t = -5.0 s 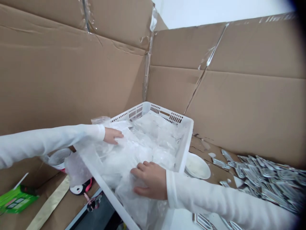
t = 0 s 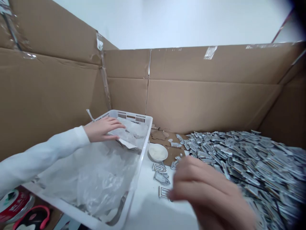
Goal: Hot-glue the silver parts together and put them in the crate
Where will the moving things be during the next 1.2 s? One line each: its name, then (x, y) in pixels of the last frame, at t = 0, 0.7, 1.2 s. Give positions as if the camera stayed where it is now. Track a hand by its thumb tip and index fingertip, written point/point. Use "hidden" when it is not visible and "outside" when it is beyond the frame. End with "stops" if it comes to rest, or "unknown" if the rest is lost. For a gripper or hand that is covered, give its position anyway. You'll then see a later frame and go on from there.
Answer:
translucent plastic sheet: (93, 179) (100, 190) (107, 175)
printed newspaper sheet: (114, 135) (93, 147) (93, 147)
left hand: (120, 137)/(126, 131) (86, 197)/(109, 167) (100, 175)/(114, 164)
right hand: (183, 204)/(161, 204) (117, 192)/(104, 165) (102, 207)/(81, 192)

